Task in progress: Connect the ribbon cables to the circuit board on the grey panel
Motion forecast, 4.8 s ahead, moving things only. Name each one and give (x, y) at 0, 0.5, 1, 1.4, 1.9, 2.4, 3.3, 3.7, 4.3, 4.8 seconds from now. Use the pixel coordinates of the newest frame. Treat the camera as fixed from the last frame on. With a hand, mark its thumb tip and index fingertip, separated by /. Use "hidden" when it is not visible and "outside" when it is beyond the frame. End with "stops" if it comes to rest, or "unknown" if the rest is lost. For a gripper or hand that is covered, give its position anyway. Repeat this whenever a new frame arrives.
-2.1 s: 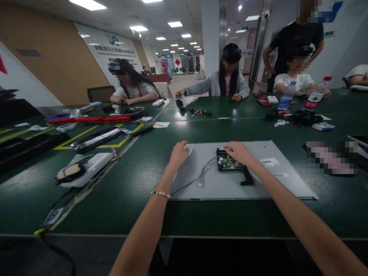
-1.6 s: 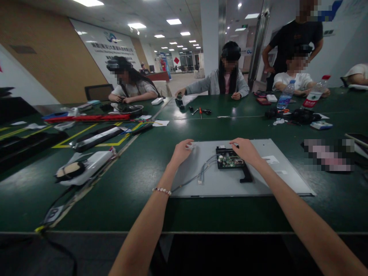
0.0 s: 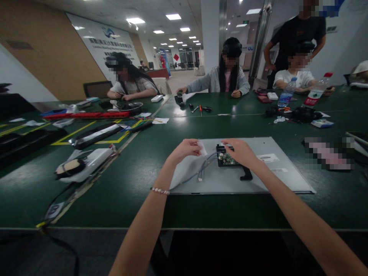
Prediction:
long white tape strip: (202, 148) (206, 154) (206, 164) (206, 163) (207, 164) (208, 165) (207, 164) (208, 164) (210, 163) (141, 157)
left hand: (202, 148)/(203, 149) (206, 151)/(206, 152) (203, 158)/(202, 159) (201, 159)/(205, 154) (203, 161)/(205, 162) (205, 162)/(205, 161) (204, 166)/(204, 161) (208, 164)/(205, 160) (212, 162)/(207, 156) (205, 145)/(203, 147)
right hand: (226, 147)/(220, 142) (214, 161)/(211, 163) (215, 169)/(212, 173) (215, 170)/(211, 172) (213, 173)/(211, 175) (212, 173)/(212, 176) (218, 166)/(218, 169) (269, 159)/(261, 157) (283, 176)/(275, 160) (284, 178)/(276, 163)

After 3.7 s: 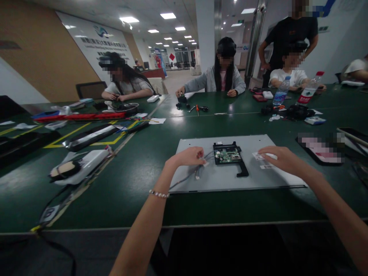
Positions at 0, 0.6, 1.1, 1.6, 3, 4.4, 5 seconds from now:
grey metal panel: (231, 162) (231, 162) (231, 162) (221, 162) (167, 156) (164, 155) (164, 155)
circuit board in black bracket with cables: (227, 155) (227, 155) (227, 155) (221, 154) (168, 151) (162, 143) (161, 143)
long white tape strip: (205, 163) (206, 161) (138, 153) stops
left hand: (205, 163)/(202, 159) (209, 161)/(204, 155) (201, 144)/(200, 146) (213, 149)/(211, 151) (213, 152)/(214, 150) (171, 148)/(158, 142) (165, 145)/(160, 142)
right hand: (264, 156)/(256, 155) (278, 172)/(271, 157) (278, 174)/(271, 160) (267, 175)/(261, 161) (200, 169)/(198, 157) (194, 165)/(196, 155) (194, 165)/(195, 156)

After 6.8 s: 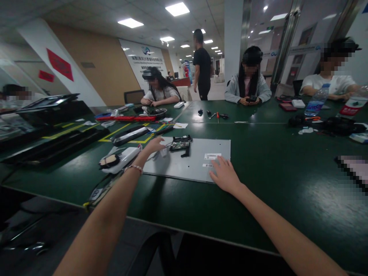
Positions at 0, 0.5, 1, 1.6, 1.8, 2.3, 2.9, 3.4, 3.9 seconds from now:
left hand: (165, 145)/(165, 141) (164, 149)/(164, 149) (159, 149)/(160, 149) (176, 135)/(175, 135) (172, 136)/(171, 135) (169, 147)/(164, 144) (162, 149)/(160, 149) (161, 150)/(157, 152) (158, 151)/(152, 152)
right hand: (211, 172)/(212, 162) (211, 172)/(212, 162) (211, 172)/(212, 163) (210, 171)/(212, 161) (211, 171)/(212, 161) (211, 172)/(212, 162) (210, 172)/(212, 162) (214, 175)/(214, 163) (218, 173)/(218, 164)

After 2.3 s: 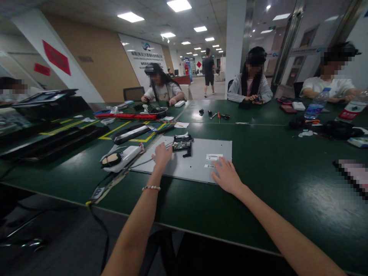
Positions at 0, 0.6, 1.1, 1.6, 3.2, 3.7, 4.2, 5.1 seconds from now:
grey metal panel: (186, 158) (186, 158) (188, 160) (191, 162) (249, 178) stops
left hand: (171, 147)/(166, 144) (164, 148)/(162, 148) (163, 149)/(159, 151) (160, 150)/(153, 151) unknown
right hand: (213, 173)/(214, 163) (213, 173)/(214, 163) (216, 175)/(216, 164) (220, 174)/(220, 164) (262, 153)/(262, 148) (286, 155)/(283, 152) (299, 154)/(297, 151) unknown

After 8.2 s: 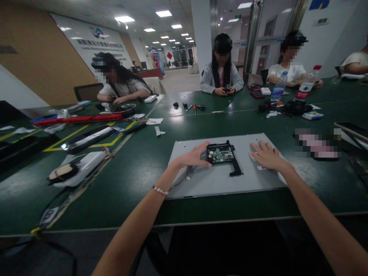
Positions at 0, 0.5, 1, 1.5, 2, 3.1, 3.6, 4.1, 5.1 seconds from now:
left hand: (211, 166)/(210, 142) (211, 167)/(210, 142) (210, 169)/(210, 143) (194, 153)/(195, 137) (164, 135)/(163, 135) (167, 135)/(165, 136) (161, 131)/(163, 133) (167, 131)/(164, 132) (223, 148)/(225, 147)
right hand: (252, 152)/(252, 145) (244, 149)/(244, 138) (229, 164)/(224, 140) (228, 162)/(224, 142) (229, 157)/(227, 139) (231, 154)/(226, 142) (230, 151)/(226, 140) (231, 148)/(227, 136) (229, 148)/(226, 148)

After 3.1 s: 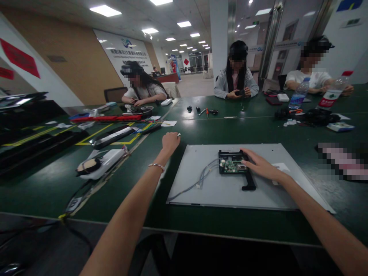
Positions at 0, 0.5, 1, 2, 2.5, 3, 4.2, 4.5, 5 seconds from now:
long white tape strip: (172, 133) (172, 133) (172, 133) (172, 133) (172, 133) (172, 133) (173, 141) (180, 142) (213, 168)
short white tape strip: (179, 135) (179, 132) hidden hidden (231, 148) stops
left hand: (180, 137)/(178, 137) (175, 133)/(177, 134) (180, 133)/(178, 133) (235, 155)/(238, 155) (228, 155)/(224, 145) unknown
right hand: (243, 162)/(239, 149) (243, 159)/(239, 146) (244, 155)/(241, 143) (242, 156)/(239, 156) (242, 149)/(238, 149) (239, 152)/(235, 153) (242, 155)/(236, 145) (240, 155)/(233, 145) (230, 163)/(222, 154)

